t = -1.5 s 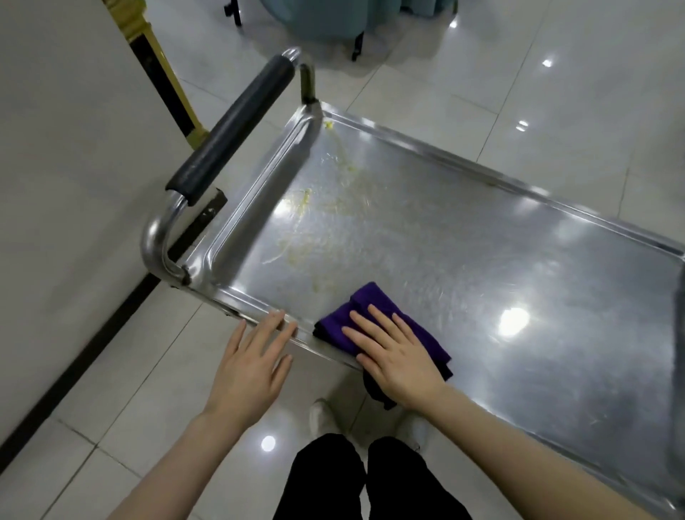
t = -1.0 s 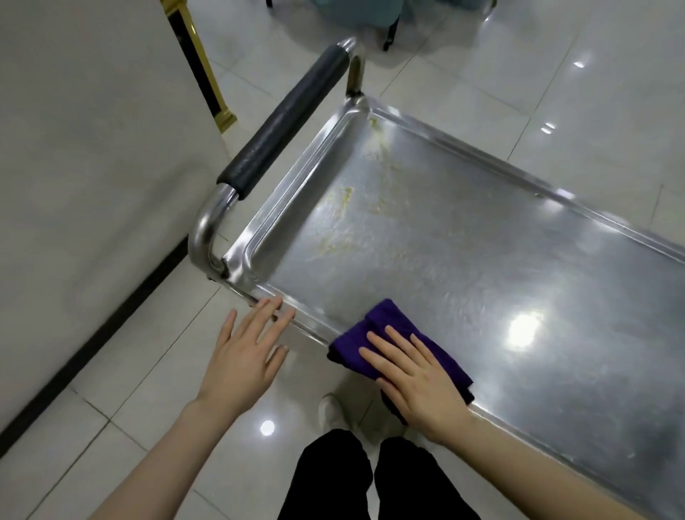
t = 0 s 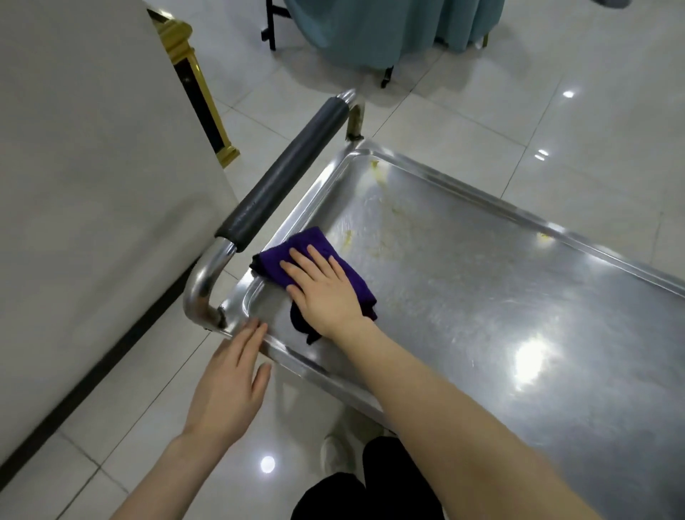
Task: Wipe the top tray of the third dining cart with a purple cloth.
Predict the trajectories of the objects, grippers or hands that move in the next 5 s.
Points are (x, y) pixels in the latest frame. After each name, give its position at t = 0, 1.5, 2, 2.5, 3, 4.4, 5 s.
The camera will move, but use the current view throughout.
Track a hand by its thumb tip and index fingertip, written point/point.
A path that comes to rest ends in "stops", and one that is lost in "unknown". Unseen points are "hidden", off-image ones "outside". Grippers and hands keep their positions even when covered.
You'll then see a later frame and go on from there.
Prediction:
purple cloth: (314, 281) (470, 308) (479, 236) (408, 217) (346, 266) (469, 234) (521, 262)
left hand: (266, 362)/(262, 328) (393, 331)/(386, 324) (322, 308)/(320, 289) (305, 297)/(299, 269) (287, 288)/(289, 256) (340, 134)/(364, 120) (331, 130)/(356, 125)
right hand: (292, 285)/(286, 262) (451, 319)/(442, 291) (455, 231)/(454, 212) (389, 217)/(385, 200) (328, 279)/(316, 262) (460, 213)/(480, 210) (512, 243)/(532, 237)

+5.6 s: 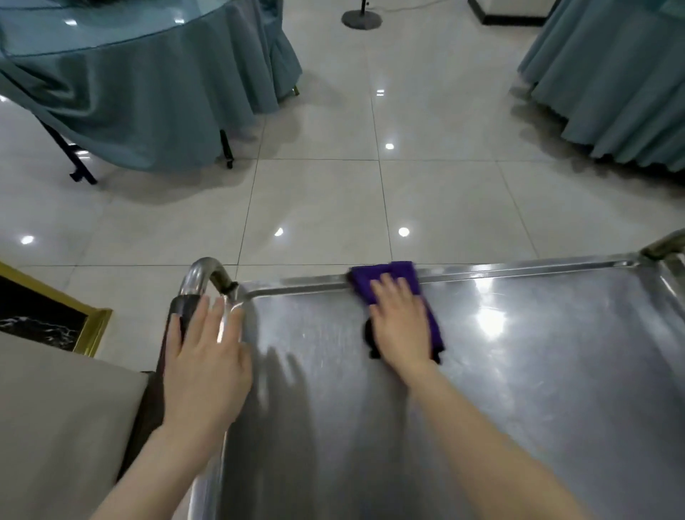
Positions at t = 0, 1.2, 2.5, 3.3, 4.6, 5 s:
purple cloth: (397, 310) (494, 315) (537, 373) (659, 426) outside (541, 477)
left hand: (235, 343)/(237, 309) (472, 350)/(440, 333) (491, 387)/(476, 362) (550, 450)/(520, 414) outside outside
right hand: (377, 305)/(378, 279) (481, 324)/(468, 301) (526, 388)/(512, 356) (637, 428)/(625, 394) outside/(423, 505) (513, 471)/(519, 430)

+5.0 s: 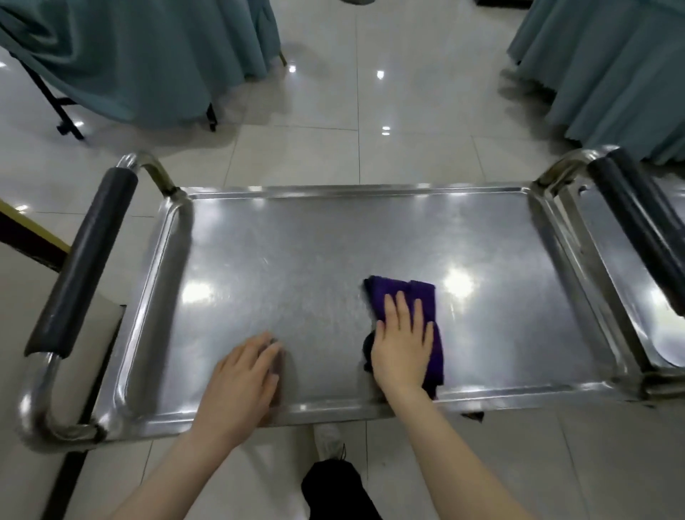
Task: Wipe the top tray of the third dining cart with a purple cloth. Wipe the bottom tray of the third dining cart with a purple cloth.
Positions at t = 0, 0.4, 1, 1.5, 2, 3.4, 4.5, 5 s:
purple cloth: (404, 330) (447, 266) (344, 238) (193, 259) (230, 279) (264, 430) (250, 412) (229, 349)
left hand: (269, 373)/(273, 353) (261, 320)/(258, 310) (168, 252)/(172, 246) (120, 257)/(132, 239) (116, 303)/(124, 282) (163, 468)/(180, 443) (212, 422)/(203, 401) (216, 417)/(207, 399)
right hand: (382, 325)/(393, 298) (432, 259)/(442, 242) (328, 234)/(335, 215) (164, 269)/(165, 242) (208, 280)/(215, 258) (262, 447)/(247, 417) (232, 414)/(223, 399) (212, 351)/(207, 337)

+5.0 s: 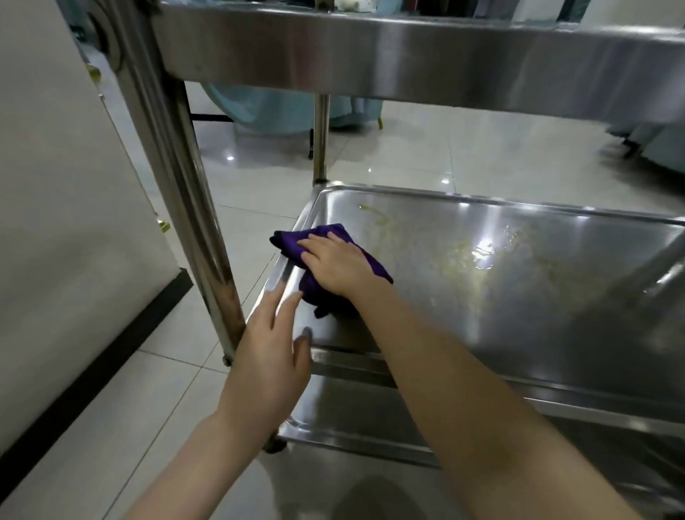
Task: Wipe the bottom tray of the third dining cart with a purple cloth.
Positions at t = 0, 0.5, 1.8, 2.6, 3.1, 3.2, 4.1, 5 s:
purple cloth: (331, 267) (357, 283) (415, 268) (461, 286) (496, 277) (497, 300) (554, 342) (632, 334)
left hand: (306, 334)/(301, 293) (300, 342)/(306, 311) (353, 343)/(352, 309) (409, 316)/(412, 289) (407, 323)/(412, 312) (408, 327)/(412, 313) (404, 345)/(408, 330) (612, 356)/(570, 326)
right hand: (309, 253)/(302, 241) (335, 275)/(323, 257) (394, 253)/(388, 241) (436, 275)/(428, 257) (476, 260)/(470, 248) (474, 283)/(463, 266) (533, 324)/(513, 300) (613, 318)/(588, 295)

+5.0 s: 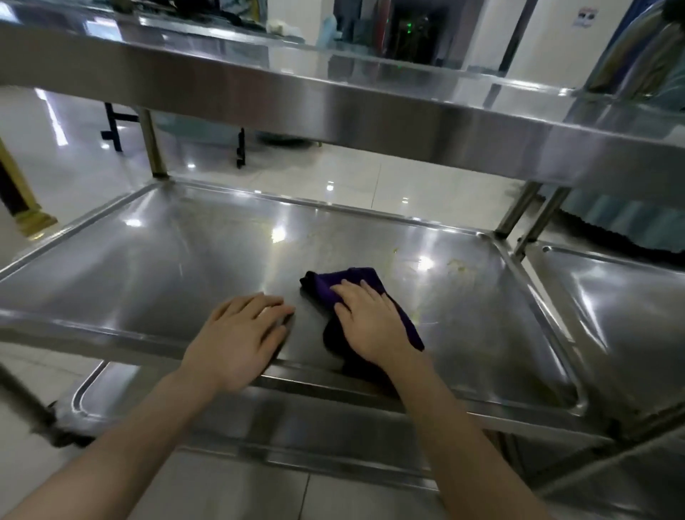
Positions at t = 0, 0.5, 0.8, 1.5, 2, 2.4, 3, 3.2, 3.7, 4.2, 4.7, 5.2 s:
purple cloth: (360, 317) (392, 288) (392, 370) (454, 366) (488, 375) (482, 305) (520, 314) (549, 378) (453, 297) (377, 298) (356, 330) (372, 338)
left hand: (283, 326)/(292, 307) (282, 329)/(296, 310) (302, 322)/(298, 324) (391, 346)/(383, 332) (399, 346)/(392, 330) (395, 347)/(390, 331) (403, 346)/(394, 331) (402, 346)/(393, 335) (361, 328)/(355, 315) (314, 316)/(313, 292) (287, 320)/(293, 294) (230, 306)/(239, 278)
right hand: (339, 302)/(334, 283) (375, 276)/(373, 265) (370, 361)/(364, 332) (429, 347)/(420, 321) (464, 363)/(452, 337) (466, 291)/(462, 277) (502, 298)/(499, 285) (530, 367)/(522, 340) (432, 290)/(429, 276) (361, 287)/(355, 275) (332, 319)/(331, 302) (347, 319)/(351, 302)

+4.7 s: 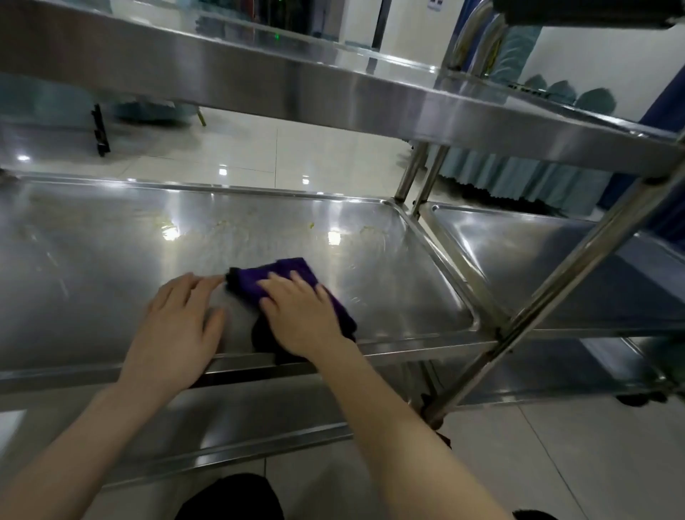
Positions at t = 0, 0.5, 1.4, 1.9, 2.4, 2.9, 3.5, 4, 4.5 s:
purple cloth: (291, 306) (308, 309) (235, 274) (124, 262) (287, 266) (113, 259) outside outside (4, 318)
left hand: (219, 310)/(219, 283) (148, 308)/(149, 278) (34, 326)/(45, 292) (18, 312)/(36, 299) outside outside outside outside outside
right hand: (265, 300)/(260, 284) (281, 297)/(281, 281) (211, 265)/(210, 250) (92, 255)/(95, 242) (263, 252)/(268, 243) (81, 248)/(84, 236) outside outside outside

